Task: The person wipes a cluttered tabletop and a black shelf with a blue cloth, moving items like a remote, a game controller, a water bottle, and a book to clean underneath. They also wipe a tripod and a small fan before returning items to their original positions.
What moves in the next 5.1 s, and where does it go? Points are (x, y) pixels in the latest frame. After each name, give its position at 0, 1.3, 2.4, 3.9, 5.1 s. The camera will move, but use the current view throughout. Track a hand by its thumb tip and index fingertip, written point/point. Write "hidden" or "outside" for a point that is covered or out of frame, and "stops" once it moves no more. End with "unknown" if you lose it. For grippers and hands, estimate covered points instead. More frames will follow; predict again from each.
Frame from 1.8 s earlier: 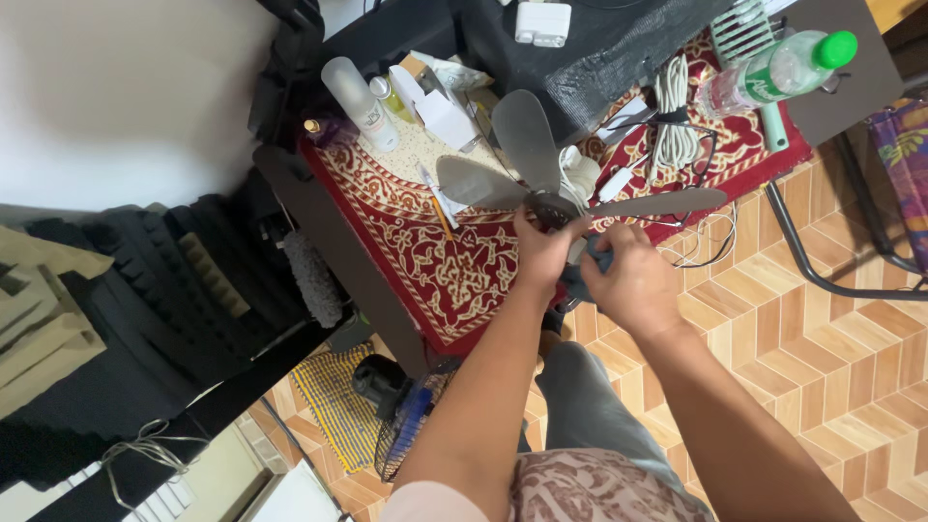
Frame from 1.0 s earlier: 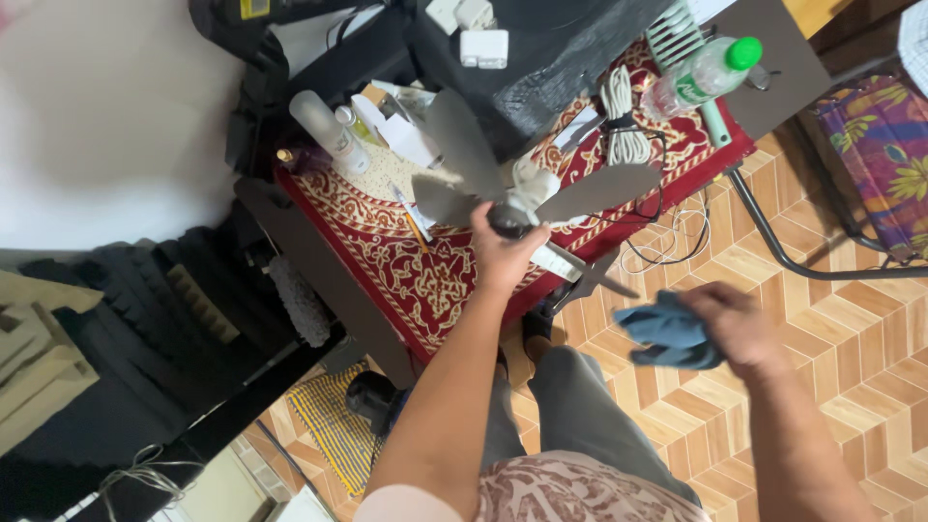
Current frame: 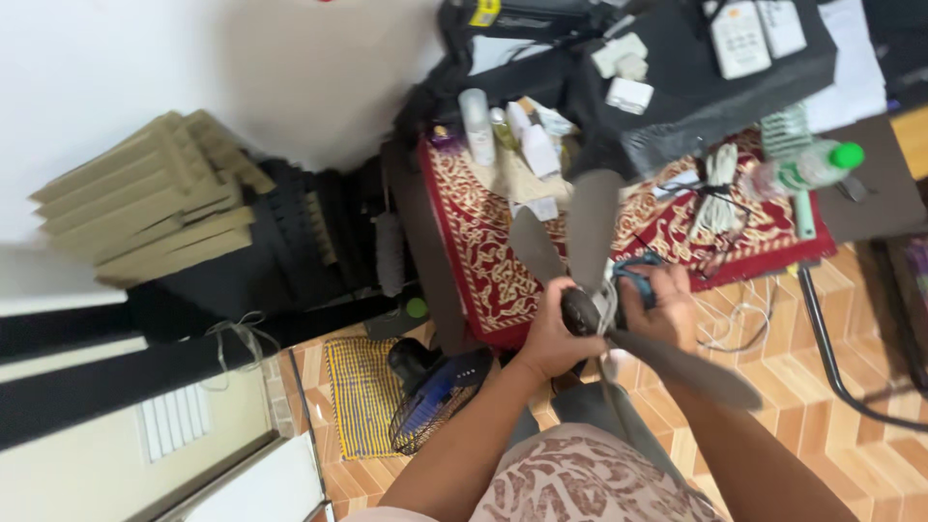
small gray-bladed fan: (587, 309) (423, 203) (422, 229) stops
blue cloth: (638, 278) (585, 238) (533, 312) (592, 270) (576, 316)
slim white remote: (636, 299) (636, 299) (636, 299) (581, 341) (552, 238)
pill blister pack: (535, 209) (517, 201) stops
left hand: (604, 343)/(576, 283) (444, 239)/(413, 194) (481, 317)/(471, 314) (563, 272)/(596, 277) (523, 268)/(534, 270)
right hand: (624, 285)/(631, 271) (548, 226)/(538, 188) (515, 285)/(524, 272) (587, 305)/(589, 274) (561, 273)/(560, 266)

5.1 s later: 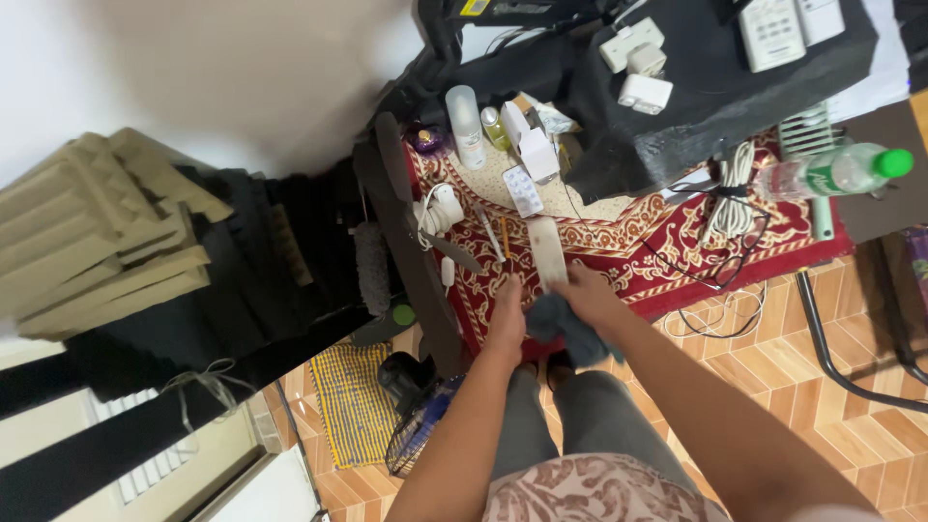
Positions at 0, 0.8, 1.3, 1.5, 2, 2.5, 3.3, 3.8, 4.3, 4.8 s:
blue cloth: (568, 328) (631, 313) (645, 396) (644, 411) (691, 379) (608, 421) (619, 426) (629, 378) (577, 315) (592, 283)
slim white remote: (547, 251) (480, 208) stops
black-framed eyeglasses: (732, 254) (725, 268) (613, 343) (613, 345) (614, 385) (637, 438) (598, 411) (562, 388) (491, 449) (483, 364)
left hand: (512, 278)/(522, 279) (513, 284)/(491, 263) (593, 378)/(596, 335) (604, 389)/(611, 355) (596, 364)/(593, 355) (617, 367)/(589, 368) (574, 327)/(516, 306) (514, 297)/(557, 308) (476, 355)/(515, 357) (477, 319)/(491, 318)
right hand: (553, 283)/(550, 275) (650, 312)/(656, 297) (629, 351)/(622, 342) (617, 355)/(599, 348) (708, 353)/(709, 320) (593, 414)/(603, 350) (608, 390)/(585, 378) (648, 344)/(637, 326) (577, 282)/(575, 271) (507, 366)/(506, 344)

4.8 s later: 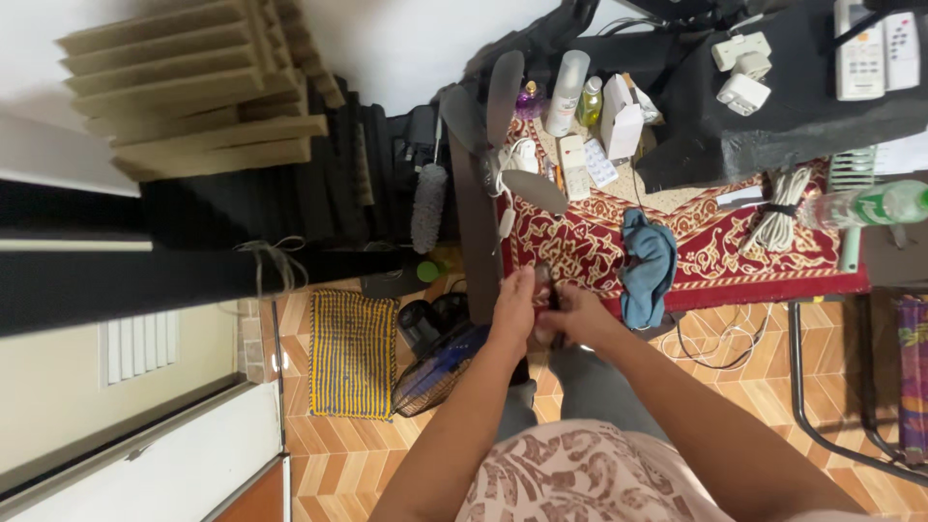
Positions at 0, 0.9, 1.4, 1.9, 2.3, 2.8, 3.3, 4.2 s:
black-framed eyeglasses: (544, 302) (527, 272) stops
crumpled white tube: (645, 106) (635, 102) (712, 89) (717, 154) (668, 95) (638, 94) (653, 90) (635, 118)
small cardboard box with white flaps: (621, 119) (621, 119) (625, 109) (632, 103) (627, 94) (612, 90) (612, 90) (627, 195)
left hand: (526, 270)/(533, 274) (631, 198)/(608, 173) (621, 154)/(608, 116) (632, 157)/(612, 102) (643, 157)/(624, 100) (634, 176)/(605, 129) (620, 192)/(592, 149) (610, 215)/(605, 179)
right hand: (541, 319)/(542, 301) (645, 116)/(645, 103) (701, 128)/(706, 126) (698, 166)/(711, 152) (662, 104)/(669, 100) (636, 111)/(649, 86) (618, 111)/(668, 64) (621, 224)/(664, 180)

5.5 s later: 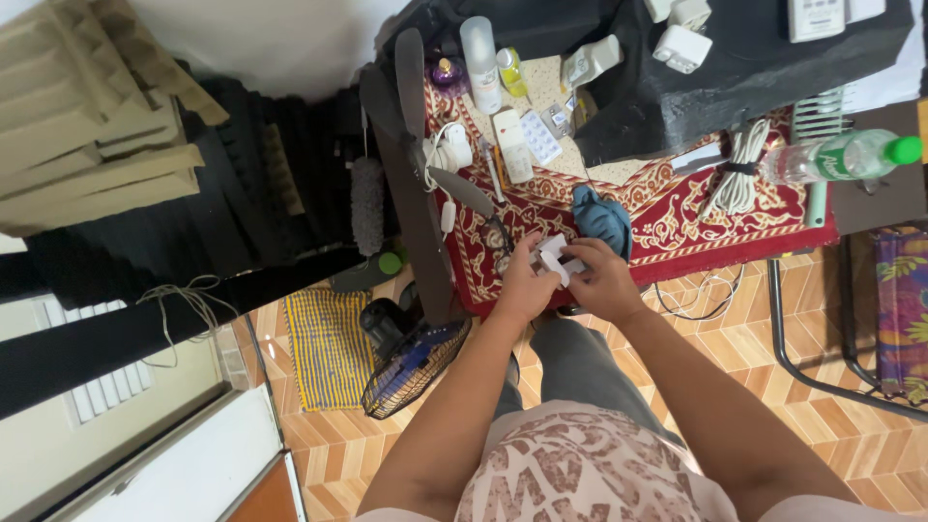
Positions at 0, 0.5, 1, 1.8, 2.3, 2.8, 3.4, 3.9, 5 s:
small cardboard box with white flaps: (555, 260) (550, 273) (552, 276) (542, 260) (579, 270) (613, 268) (611, 284) (606, 288) (599, 276)
small black cable: hidden hidden hidden (565, 123) (638, 237) (652, 272) (657, 304) (645, 314) hidden
left hand: (558, 274)/(540, 233) (537, 279)/(531, 261) (540, 296)/(543, 252) (533, 281)/(534, 244) (569, 291)/(570, 248) (601, 297)/(607, 237) (594, 318)/(604, 251) (596, 329)/(607, 263) (585, 314)/(585, 246)
right hand: (571, 273)/(564, 250) (569, 280)/(565, 256) (569, 157)/(561, 144) (569, 120)/(570, 116) (627, 244)/(624, 235) (656, 283)/(651, 271) (662, 309)/(658, 285) (633, 313)/(657, 305) (598, 351)/(599, 274)

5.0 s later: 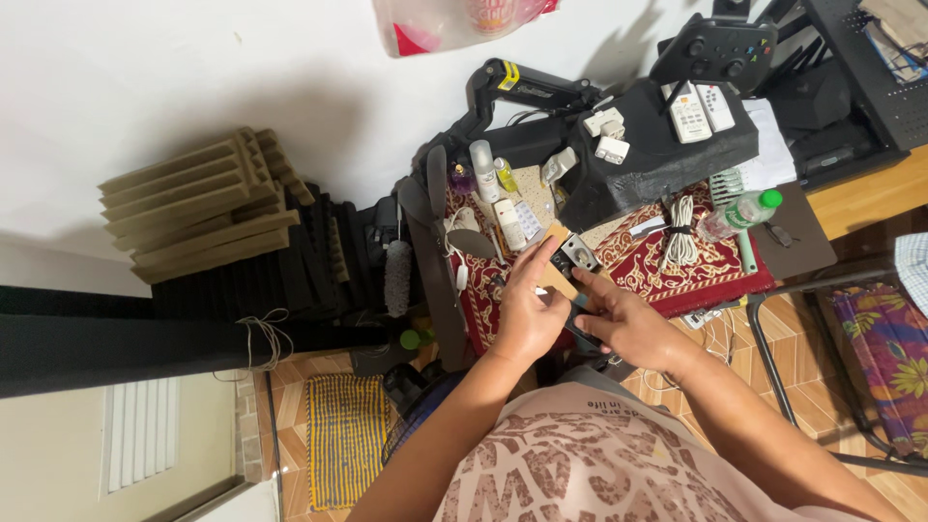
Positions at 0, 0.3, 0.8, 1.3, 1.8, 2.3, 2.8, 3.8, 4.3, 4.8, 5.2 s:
pill blister pack: (528, 220) (528, 220) (528, 220) (528, 220) (528, 220) (539, 246) stops
small cardboard box with white flaps: (567, 258) (563, 264) (559, 265) (563, 275) (555, 308) (545, 308) (540, 307) (529, 319) (537, 321) (532, 332) (536, 329)
left hand: (562, 289)/(554, 234) (562, 298)/(551, 238) (565, 294)/(551, 236) (564, 306)/(556, 251) (561, 329)/(544, 287) (546, 331)/(532, 294) (540, 332)/(527, 296) (542, 338)/(520, 299) (538, 345)/(521, 304) (530, 351)/(515, 314) (540, 347)/(523, 313)
right hand: (578, 324)/(573, 274) (597, 282)/(592, 275) (590, 261)/(588, 253) (580, 277)/(578, 269) (561, 225)/(564, 219) (539, 242)/(555, 240) (528, 204)/(532, 203) (548, 319)/(549, 313) (562, 312)/(562, 298) (562, 272)/(564, 266) (548, 199)/(555, 181)

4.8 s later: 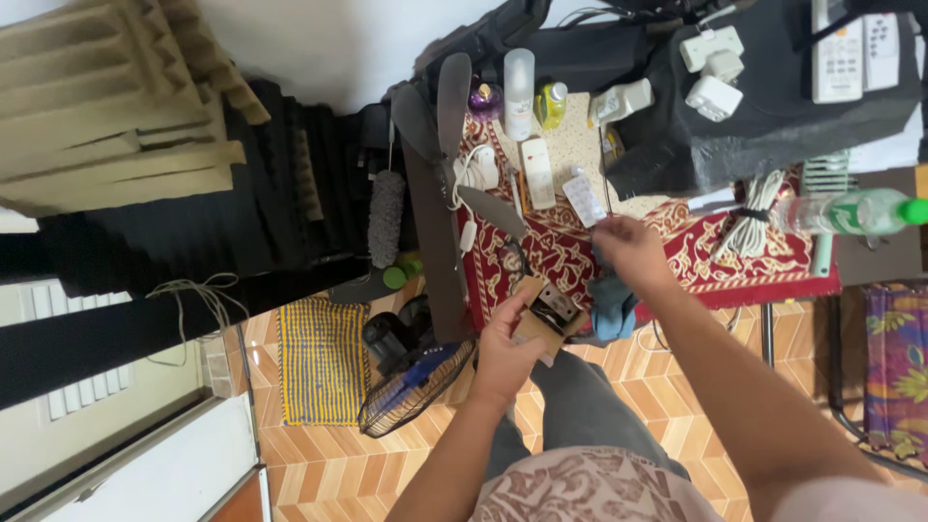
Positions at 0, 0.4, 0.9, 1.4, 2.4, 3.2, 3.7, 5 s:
blue cloth: (610, 302) (610, 302) (610, 302) (610, 302) (610, 302) (610, 302) (610, 302) (631, 247)
pill blister pack: (584, 200) (584, 200) (584, 200) (584, 200) (584, 200) (584, 200) (568, 208) (547, 164)
crumpled white tube: (621, 101) (624, 98) (572, 98) (565, 94) stops
right hand: (598, 237)/(600, 226) (599, 132)/(613, 108) (575, 150)/(563, 119) (629, 164)/(634, 151) (607, 163)/(603, 155) (612, 205)/(619, 197) (581, 212)/(597, 205) (648, 236)/(643, 213)

